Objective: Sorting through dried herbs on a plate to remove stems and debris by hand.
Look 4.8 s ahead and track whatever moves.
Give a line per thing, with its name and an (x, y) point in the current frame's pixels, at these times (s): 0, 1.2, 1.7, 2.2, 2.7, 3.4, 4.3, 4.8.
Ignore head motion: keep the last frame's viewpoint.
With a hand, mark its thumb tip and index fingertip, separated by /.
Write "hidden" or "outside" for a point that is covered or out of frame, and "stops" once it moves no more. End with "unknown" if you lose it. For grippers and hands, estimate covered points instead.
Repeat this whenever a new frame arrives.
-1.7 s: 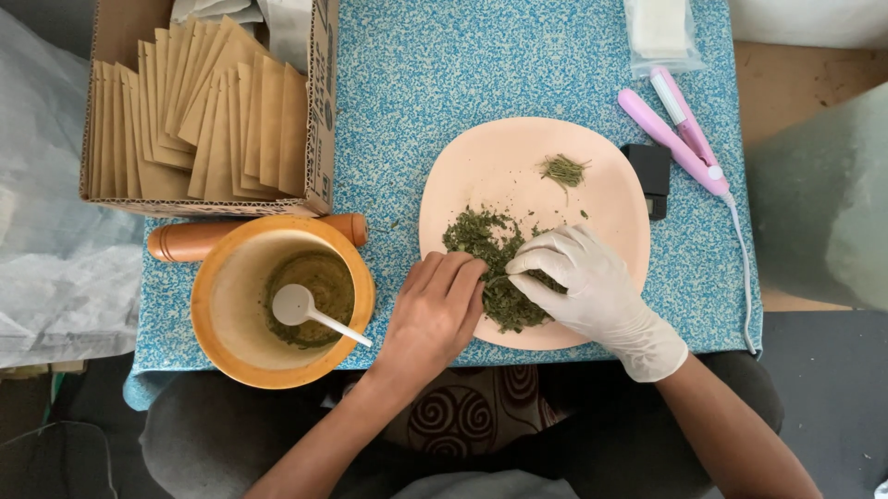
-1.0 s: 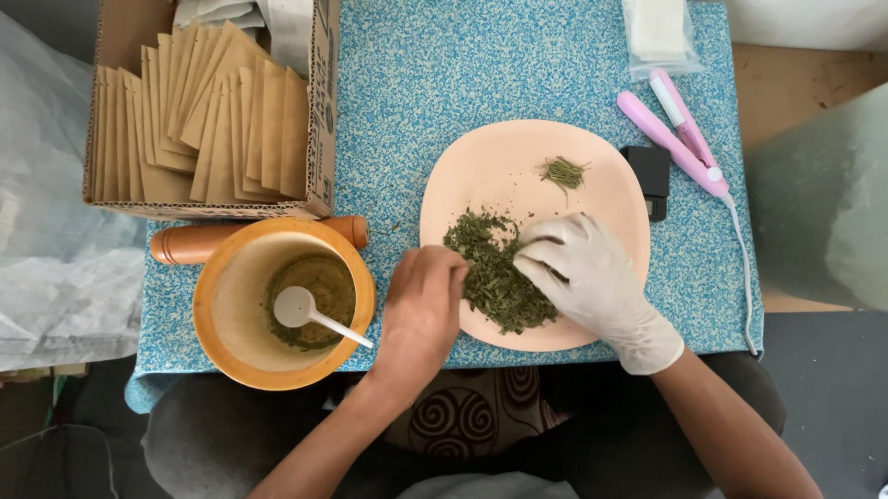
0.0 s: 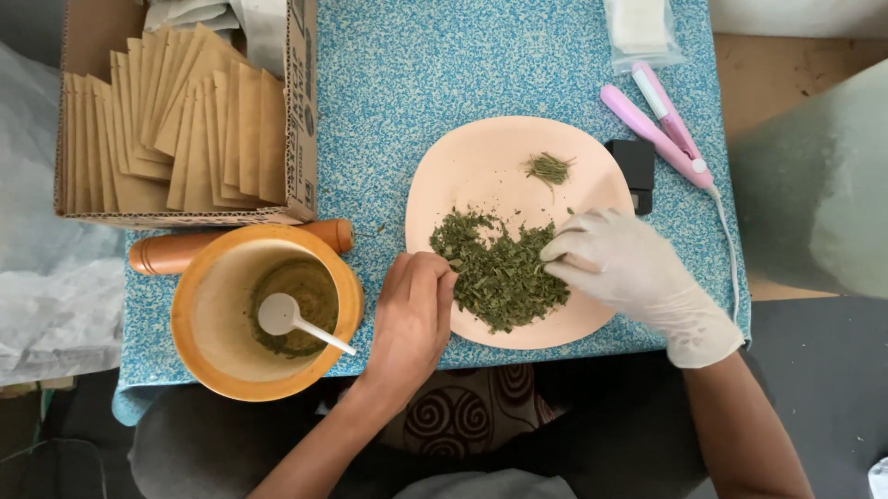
left hand: (448, 272)/(445, 288) (449, 270)/(447, 268) (450, 271)/(450, 273) (450, 271)/(450, 273) (458, 276)/(457, 276) (485, 294)/(488, 294) stops
right hand: (542, 265)/(550, 261) (547, 258)/(538, 256) (530, 263)/(520, 262) (508, 287)/(521, 283) (516, 281)/(522, 278) (509, 282)/(512, 290) (518, 274)/(521, 283) (509, 282)/(512, 288)

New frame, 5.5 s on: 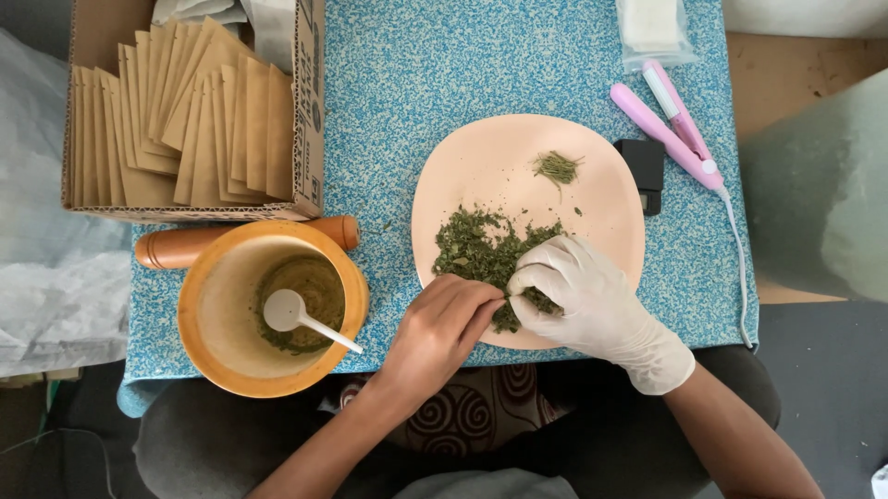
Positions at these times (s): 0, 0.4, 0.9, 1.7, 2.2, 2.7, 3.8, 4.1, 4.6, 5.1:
pile of dried green herbs: (497, 262) (497, 262) (497, 264) (500, 264) (500, 264) (500, 264) (500, 264) (522, 273) (511, 268) (506, 266)
left hand: (498, 299)/(502, 298) (498, 298)/(501, 298) (489, 291)/(493, 291) (489, 292)/(491, 294) (493, 295)/(495, 295) (490, 295)/(495, 275) (478, 282)/(481, 270) (507, 310)/(513, 279) (517, 324)/(517, 288) (498, 301)/(510, 287)
right hand: (516, 285)/(519, 289) (512, 288)/(516, 291) (529, 273)/(521, 267) (503, 285)/(508, 283) (499, 302)/(501, 284) (515, 260)/(521, 266) (587, 157)/(588, 140) (554, 228)/(559, 228) (531, 267)/(531, 260) (523, 277)/(532, 273)

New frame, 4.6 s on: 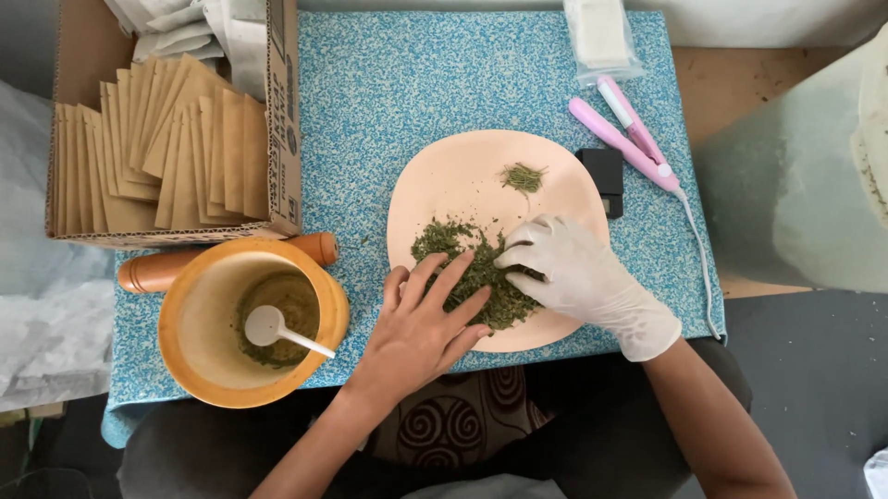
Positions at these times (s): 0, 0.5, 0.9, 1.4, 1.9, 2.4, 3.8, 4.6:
pile of dried green herbs: (481, 273) (476, 271) (470, 269) (470, 269) (470, 269) (474, 274) (470, 274) (461, 269)
left hand: (489, 326)/(488, 291) (469, 305)/(480, 290) (470, 305)/(479, 302) (472, 300)/(473, 302) (454, 298)/(463, 300) (454, 299)/(463, 303) (449, 297)/(458, 298) (461, 301)/(467, 305)
right hand: (504, 272)/(504, 266) (496, 282)/(504, 277) (484, 296)/(491, 297) (482, 297)/(491, 296) (484, 293)/(486, 291) (498, 272)/(488, 268) (491, 276)/(499, 275) (479, 295)/(484, 291)

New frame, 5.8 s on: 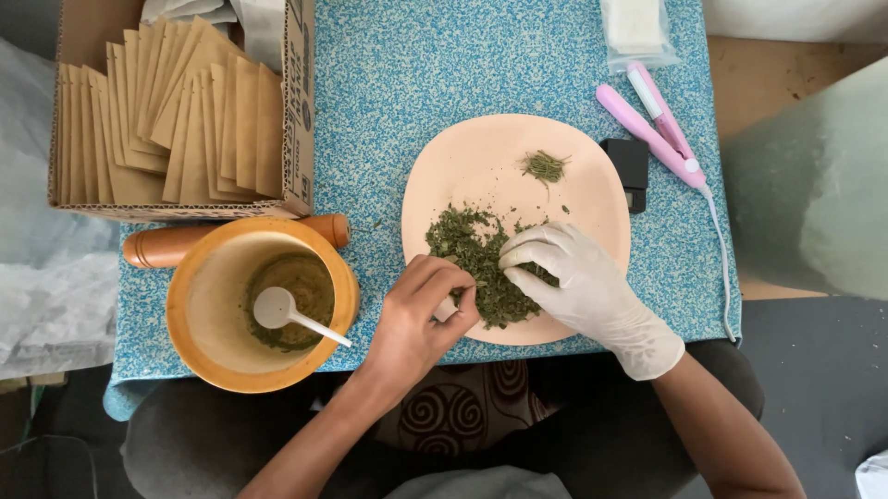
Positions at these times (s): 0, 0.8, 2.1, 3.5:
left hand: (465, 287)/(473, 291) (452, 277)/(462, 279) (453, 274)/(461, 275) (473, 289)/(480, 297)
right hand: (504, 265)/(503, 264) (509, 261)/(512, 256) (489, 281)/(498, 281) (487, 286)/(489, 286)

